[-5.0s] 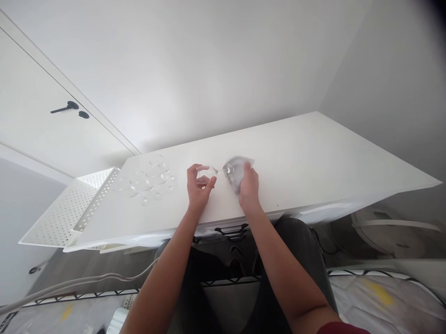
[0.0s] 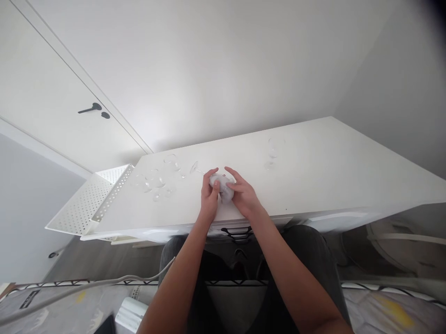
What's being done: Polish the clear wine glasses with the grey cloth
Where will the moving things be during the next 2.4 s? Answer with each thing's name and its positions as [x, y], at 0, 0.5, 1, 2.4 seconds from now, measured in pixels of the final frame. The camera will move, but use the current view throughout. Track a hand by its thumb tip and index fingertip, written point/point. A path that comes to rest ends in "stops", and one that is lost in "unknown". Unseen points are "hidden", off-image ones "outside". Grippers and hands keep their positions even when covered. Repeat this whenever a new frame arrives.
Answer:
grey cloth: [222, 186] [223, 182] [223, 185] [263, 165]
clear wine glass: [208, 177] [211, 181] [211, 182] [240, 177]
left hand: [217, 183]/[218, 171] [214, 180]/[220, 173] [213, 180]/[219, 174] [238, 193]/[238, 199]
right hand: [227, 183]/[225, 168] [229, 192]/[220, 171] [223, 191]/[216, 175] [269, 167]/[277, 149]

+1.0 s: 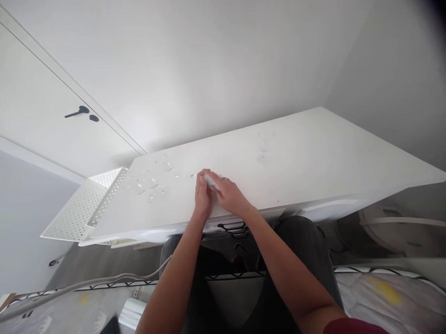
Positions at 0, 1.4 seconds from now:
grey cloth: [213, 182] [250, 160]
clear wine glass: [201, 180] [230, 173]
left hand: [203, 178]/[209, 171] [229, 189]/[229, 195]
right hand: [213, 188]/[206, 172] [256, 161]/[263, 143]

